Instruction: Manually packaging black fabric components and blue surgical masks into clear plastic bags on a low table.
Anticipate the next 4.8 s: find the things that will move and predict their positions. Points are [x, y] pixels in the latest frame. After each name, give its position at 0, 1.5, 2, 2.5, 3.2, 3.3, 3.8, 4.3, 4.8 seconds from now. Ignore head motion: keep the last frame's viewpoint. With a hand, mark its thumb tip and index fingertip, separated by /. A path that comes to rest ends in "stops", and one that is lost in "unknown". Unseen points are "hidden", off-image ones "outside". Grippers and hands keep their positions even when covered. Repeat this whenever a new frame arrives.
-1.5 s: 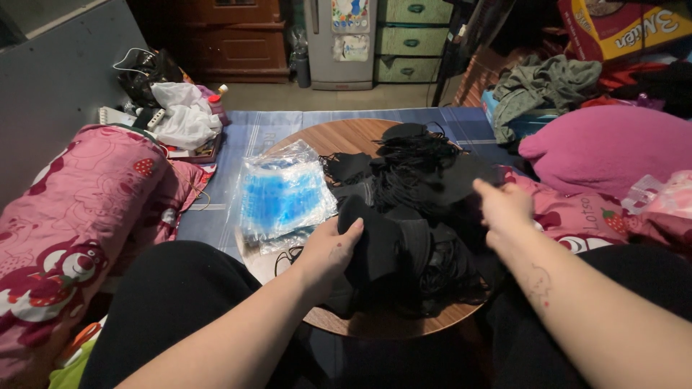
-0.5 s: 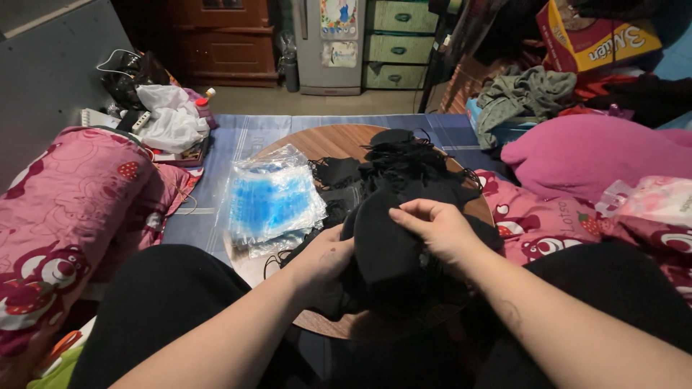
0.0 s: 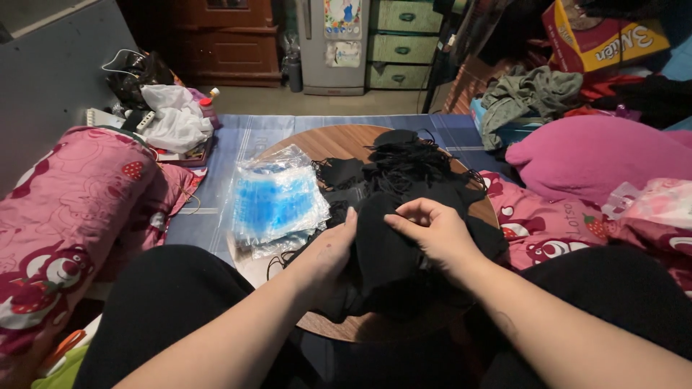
black face mask: hidden hidden [440, 200] [442, 202] [442, 191] [455, 190] [466, 176] [391, 248] [387, 258]
left hand: [385, 209]/[389, 228] [389, 223]/[387, 236] [372, 216]/[369, 228] [366, 216]/[366, 227] [366, 217]/[365, 229] [366, 217]/[364, 229] [370, 220]/[366, 235] [362, 209]/[382, 245] [410, 244]/[392, 245]
right hand: [388, 220]/[397, 212] [380, 226]/[390, 218] [440, 209]/[454, 204] [446, 218]/[467, 213] [458, 198]/[467, 205] [479, 188]/[485, 196] [503, 161]/[511, 157] [390, 215]/[404, 196] [381, 225]/[391, 201]

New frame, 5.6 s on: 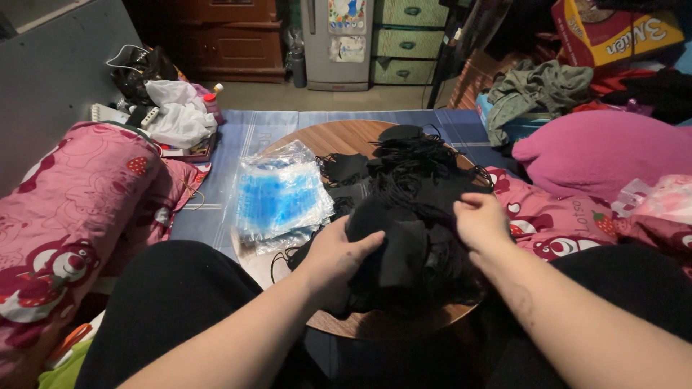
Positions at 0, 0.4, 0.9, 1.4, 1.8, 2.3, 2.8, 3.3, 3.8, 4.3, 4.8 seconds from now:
black face mask: [446, 197] [446, 197] [446, 193] [446, 193] [445, 192] [445, 192] [449, 186] [452, 184] [391, 244] [393, 251] hidden
left hand: [394, 232]/[378, 229] [386, 227]/[371, 228] [390, 228]/[373, 228] [387, 229]/[371, 229] [386, 230]/[369, 229] [389, 232]/[370, 231] [389, 234]/[369, 232] [385, 232]/[368, 234] [364, 200]/[382, 234] [399, 226]/[391, 235] [384, 216]/[379, 226]
right hand: [451, 203]/[460, 199] [451, 214]/[472, 212] [451, 218]/[474, 206] [452, 220]/[476, 207] [449, 221]/[474, 209] [450, 221]/[475, 207] [452, 210]/[470, 209] [472, 165]/[483, 160] [385, 228]/[394, 209] [384, 231]/[395, 217] [444, 201]/[455, 196]

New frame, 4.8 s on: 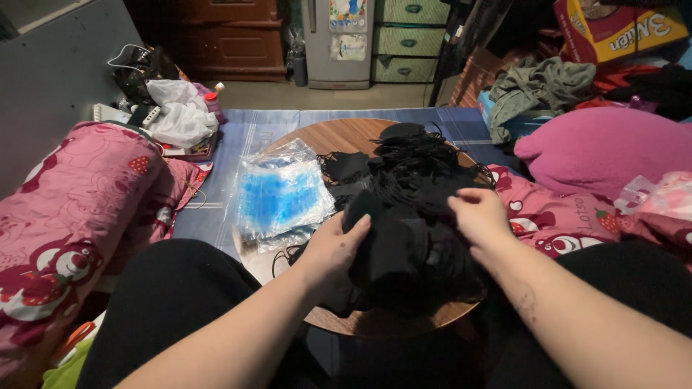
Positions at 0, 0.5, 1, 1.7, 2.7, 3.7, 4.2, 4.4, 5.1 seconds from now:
black face mask: hidden [447, 196] [450, 189] [447, 192] [425, 180] [388, 243] [388, 246] [388, 245] hidden
left hand: [384, 215]/[379, 225] [372, 208]/[371, 219] [373, 212]/[372, 224] [375, 213]/[375, 227] [374, 215]/[374, 231] [394, 201]/[393, 233] [402, 211]/[391, 228] [388, 206]/[390, 229] [371, 202]/[379, 220]
right hand: [445, 199]/[457, 195] [456, 209]/[474, 208] [451, 210]/[473, 200] [462, 195]/[474, 182] [445, 173]/[467, 154] [388, 232]/[395, 216] [385, 232]/[392, 217] [386, 231]/[394, 218] [452, 210]/[477, 210]

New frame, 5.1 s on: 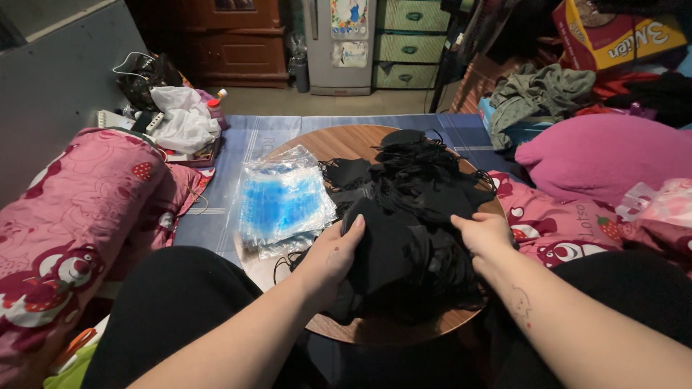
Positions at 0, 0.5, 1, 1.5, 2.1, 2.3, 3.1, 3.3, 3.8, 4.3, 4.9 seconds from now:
stack of black face masks: [379, 244] [379, 245] [377, 246] [382, 259] [391, 263] [389, 263] [382, 262] [381, 254] [371, 258] [374, 246] [373, 246]
black face mask: [449, 202] [450, 194] [445, 192] [398, 257] [395, 262] [393, 263] hidden hidden hidden hidden hidden
left hand: [372, 209]/[380, 226] [373, 210]/[377, 229] [371, 211]/[378, 231] [390, 218]/[395, 246] [382, 217]/[401, 247] [408, 239]/[402, 246] [400, 230]/[387, 242] [388, 222]/[379, 235] [386, 223]/[378, 243] [376, 218]/[368, 231] [374, 217]/[367, 230]
right hand: [452, 216]/[478, 216] [455, 210]/[473, 209] [469, 168]/[476, 166] [383, 239]/[392, 226] [388, 237]/[397, 227] [388, 236]/[399, 228] [385, 228]/[384, 222] [379, 243]/[383, 211] [381, 301]/[372, 221] [438, 189]/[450, 190] [450, 221]/[480, 208]

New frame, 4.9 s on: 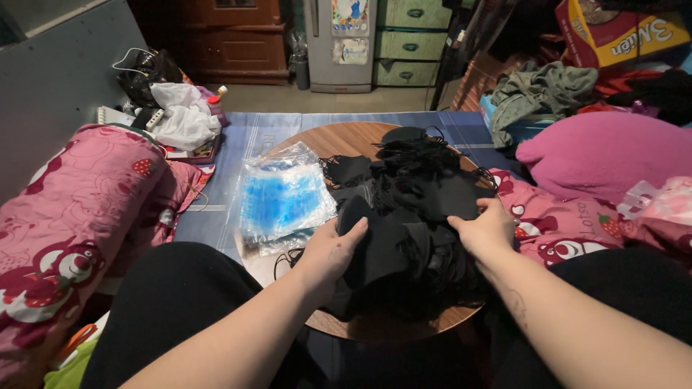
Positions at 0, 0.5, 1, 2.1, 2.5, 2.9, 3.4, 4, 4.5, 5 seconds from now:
black face mask: [452, 197] [448, 193] [440, 179] [391, 243] [390, 249] [387, 249] hidden hidden hidden hidden
left hand: [375, 214]/[368, 227] [376, 216]/[371, 229] [367, 214]/[362, 230] [364, 197]/[382, 236] [399, 223]/[393, 233] [397, 224]/[391, 239] [386, 216]/[382, 232] stops
right hand: [451, 219]/[481, 205] [438, 199]/[451, 191] [461, 170]/[502, 153] [386, 228]/[392, 212] [386, 227]/[392, 211] [390, 220]/[391, 211] [435, 216]/[460, 220] [446, 218]/[469, 220] [449, 219]/[470, 220] [444, 214]/[456, 216]

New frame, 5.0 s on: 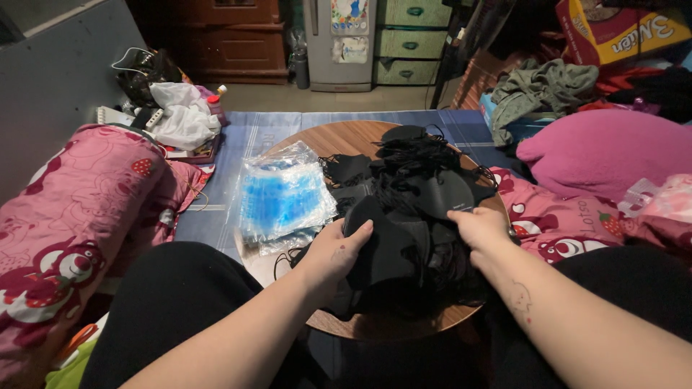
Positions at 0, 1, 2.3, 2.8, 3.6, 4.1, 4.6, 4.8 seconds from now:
black face mask: [448, 196] [449, 176] [390, 241] [390, 239] hidden hidden hidden hidden
clear plastic bag: [281, 196] [281, 196] [281, 196] [281, 196] [277, 194] [270, 190] [270, 190] [267, 180]
left hand: [384, 218]/[380, 234] [378, 219]/[377, 236] [410, 208]/[398, 226] [404, 218]/[393, 229] [228, 223]/[226, 233] [247, 214]/[249, 209] [244, 214]/[248, 218] [242, 197]/[247, 201]
right hand: [444, 212]/[455, 214] [450, 172]/[455, 166] [387, 218]/[391, 200] [376, 224]/[378, 222] [389, 221]/[397, 223] stops

